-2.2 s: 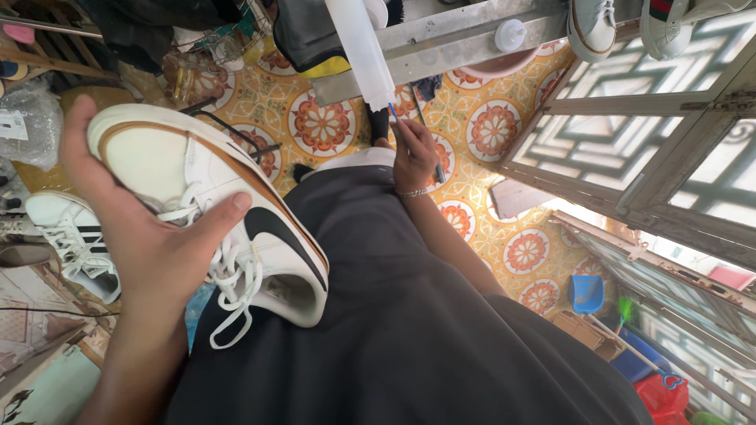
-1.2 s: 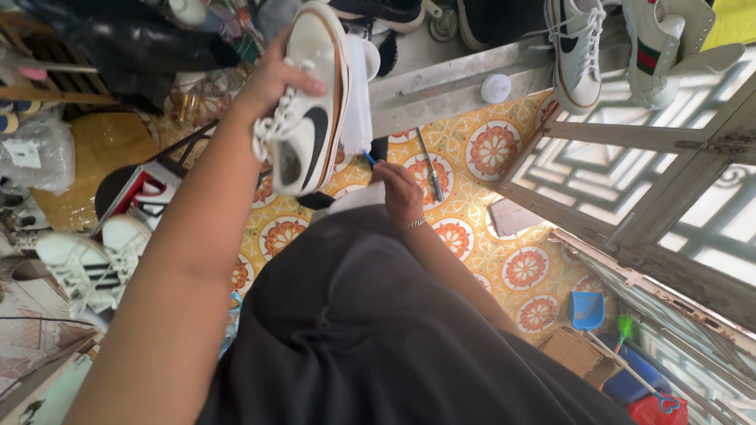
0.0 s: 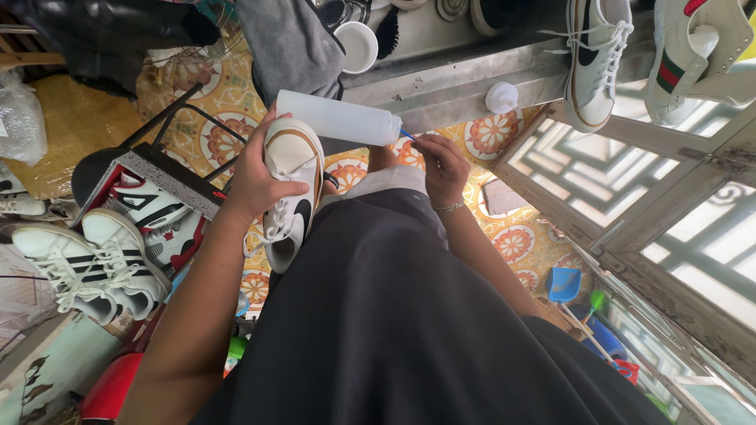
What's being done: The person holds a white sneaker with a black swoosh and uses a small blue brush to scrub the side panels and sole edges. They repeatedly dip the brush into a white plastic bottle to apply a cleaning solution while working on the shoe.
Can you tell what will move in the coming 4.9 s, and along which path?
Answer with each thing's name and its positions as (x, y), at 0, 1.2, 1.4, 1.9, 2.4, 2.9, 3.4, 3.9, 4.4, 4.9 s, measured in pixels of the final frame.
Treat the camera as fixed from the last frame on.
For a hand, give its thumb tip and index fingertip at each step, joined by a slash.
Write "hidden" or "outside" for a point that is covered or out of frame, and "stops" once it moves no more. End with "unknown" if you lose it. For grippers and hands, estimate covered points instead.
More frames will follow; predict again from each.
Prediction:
white sneaker with black swoosh: (292, 189) (280, 202) (268, 202) (305, 278) (295, 316) (268, 352) (252, 355) (246, 362) stops
small blue brush: (409, 136) (452, 155) (448, 153) (447, 140) (526, 157) (373, 284) (325, 319) (321, 327) (326, 327) (318, 340)
left hand: (305, 187)/(288, 116) (295, 196)/(273, 123) (277, 192)/(242, 131) (319, 259)/(231, 194) (307, 289)/(217, 252) (257, 311)/(165, 320) (241, 316)/(139, 323) (244, 323)/(136, 335) (251, 325)/(141, 339) (252, 328)/(141, 341)
right hand: (420, 145)/(420, 141) (475, 162)/(475, 156) (476, 163)/(476, 157) (473, 151)/(474, 143) (559, 179)/(557, 173) (432, 296)/(435, 298) (359, 334)/(361, 348) (358, 344)/(363, 363) (360, 343)/(365, 363) (345, 359)/(360, 380)

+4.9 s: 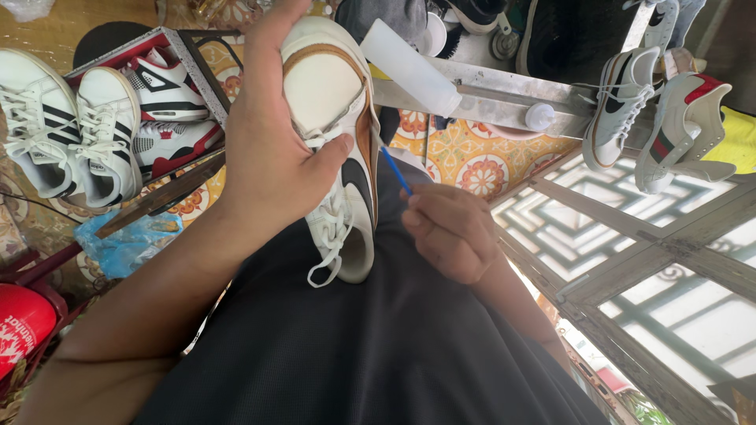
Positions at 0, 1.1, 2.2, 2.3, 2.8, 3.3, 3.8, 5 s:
white sneaker with black swoosh: (335, 148) (325, 147) (330, 136) (328, 133) (347, 116) (371, 109) (386, 101) (404, 103)
small blue brush: (395, 169) (375, 172) (402, 189) (416, 206) (504, 135) (474, 112) (473, 110) (461, 121)
left hand: (337, 129)/(296, 21) (339, 124)/(286, 15) (344, 129)/(288, 13) (351, 126)/(288, 6) (365, 119)/outside (381, 108)/outside (402, 98)/outside (417, 78)/(432, 31)
right hand: (404, 205)/(425, 217) (374, 215)/(379, 218) (427, 216)/(434, 223) (466, 220)/(465, 225) (525, 153)/(532, 145) (486, 120)/(489, 116) (480, 113)/(481, 107) (464, 121)/(465, 116)

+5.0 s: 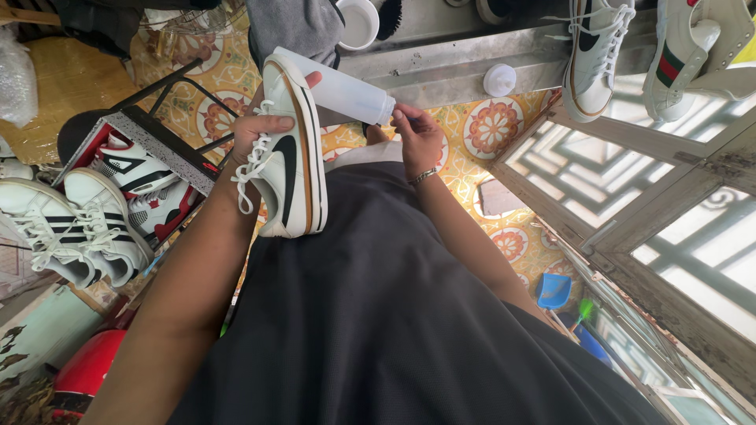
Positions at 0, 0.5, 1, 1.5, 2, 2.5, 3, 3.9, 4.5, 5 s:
white sneaker with black swoosh: (291, 151) (292, 149) (294, 150) (278, 155) (233, 219) (187, 247) (170, 256) (162, 264) (175, 254) (182, 247)
small blue brush: (395, 114) (413, 113) (416, 115) (494, 122) (416, 176) (270, 244) (262, 260) (245, 264) (229, 261) (228, 251)
left hand: (286, 127)/(292, 63) (285, 124)/(286, 69) (289, 122)/(290, 70) (305, 167)/(192, 33) (259, 216)/(122, 151) (204, 236)/(57, 215) (199, 245)/(35, 225) (196, 247)/(14, 228) (205, 241)/(37, 213) (211, 236)/(49, 208)
right hand: (396, 114)/(398, 107) (437, 115)/(436, 109) (440, 121)/(443, 114) (520, 134)/(525, 129) (468, 190)/(472, 188) (318, 251)/(315, 264) (300, 243)/(292, 258) (276, 256)/(265, 277) (249, 290)/(242, 299) (250, 285)/(245, 295)

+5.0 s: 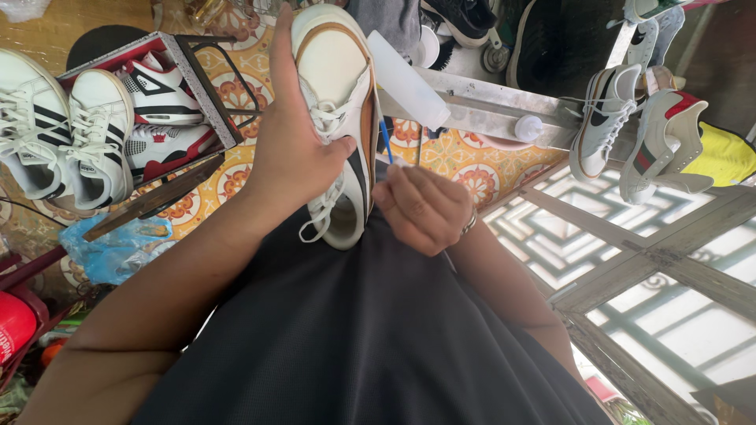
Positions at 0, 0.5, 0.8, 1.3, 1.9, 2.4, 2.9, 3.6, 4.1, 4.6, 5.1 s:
white sneaker with black swoosh: (338, 124) (344, 119) (351, 108) (393, 108) (400, 114) (408, 114) (408, 112) (407, 114) (417, 103) (350, 127) (314, 131)
small blue brush: (386, 141) (391, 137) (443, 168) (468, 127) (457, 127) (462, 130) (468, 149) (484, 156) (578, 158) (425, 149) (380, 166)
left hand: (349, 132)/(280, 23) (355, 131)/(296, 15) (365, 123)/outside (404, 116)/(398, 51) (410, 110)/(416, 84) (415, 113)/(425, 83) (416, 110)/(425, 88) (417, 110)/(426, 87) (435, 117)/outside (360, 126)/(304, 32) (328, 128)/(251, 42)
right hand: (381, 183)/(385, 185) (378, 180)/(392, 186) (485, 183)/(487, 190) (488, 139)/(490, 137) (467, 131)/(468, 129) (473, 128)/(470, 128) (491, 154)/(486, 154) (504, 165)/(504, 163) (617, 187)/(609, 181) (453, 177)/(472, 188) (402, 194)/(413, 210)

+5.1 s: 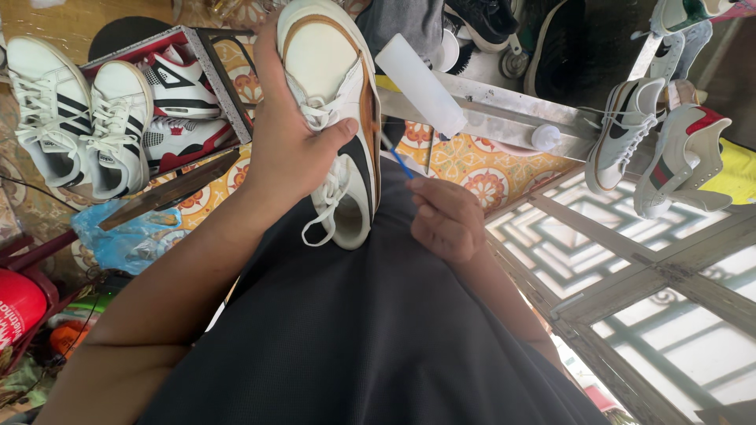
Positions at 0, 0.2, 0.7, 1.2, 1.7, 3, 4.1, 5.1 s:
white sneaker with black swoosh: (334, 122) (335, 122) (336, 121) (337, 123) (341, 122) (343, 123) (386, 103) (438, 88)
small blue brush: (399, 161) (394, 142) (394, 148) (396, 147) (394, 130) (410, 167) (489, 139) (480, 124)
left hand: (348, 120)/(278, 26) (351, 123)/(281, 29) (353, 124)/(285, 29) (356, 125)/(280, 27) (358, 119)/(284, 26) (361, 124)/(289, 26) (389, 135)/(399, 84) (438, 95)/(454, 86)
right hand: (419, 191)/(431, 207) (416, 179)/(426, 195) (413, 186)/(424, 200) (409, 186)/(417, 199) (393, 172)/(402, 182) (427, 195)/(442, 206) (507, 152)/(511, 157) (488, 128)/(493, 132)

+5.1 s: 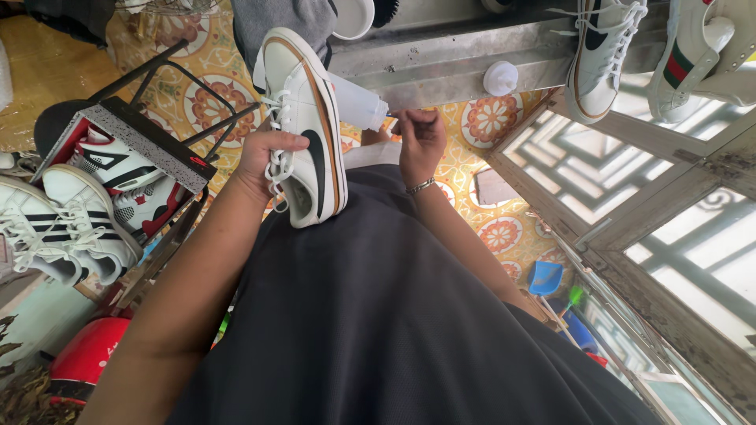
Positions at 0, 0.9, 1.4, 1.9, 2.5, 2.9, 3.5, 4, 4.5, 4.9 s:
white sneaker with black swoosh: (304, 130) (282, 151) (270, 177) (243, 201) (220, 222) (216, 224) (213, 225) (211, 233) (218, 232) (218, 236)
small blue brush: (393, 114) (417, 125) (436, 129) (398, 215) (273, 264) (275, 266) (274, 289) (317, 239) (286, 274) (283, 276)
left hand: (302, 142)/(325, 112) (270, 162)/(267, 124) (302, 218)/(262, 135) (268, 221)/(193, 185) (246, 239)/(156, 217) (246, 236)/(153, 215) (242, 238)/(157, 216) (239, 244)/(174, 218) (250, 240)/(157, 220) (247, 242)/(159, 223)
right hand: (404, 115)/(412, 116) (442, 123)/(448, 126) (461, 129)/(467, 129) (444, 217)/(457, 220) (300, 276)/(308, 297) (312, 277)/(306, 298) (301, 300)/(299, 320) (356, 233)/(367, 243) (320, 284)/(318, 307) (319, 291)/(322, 312)

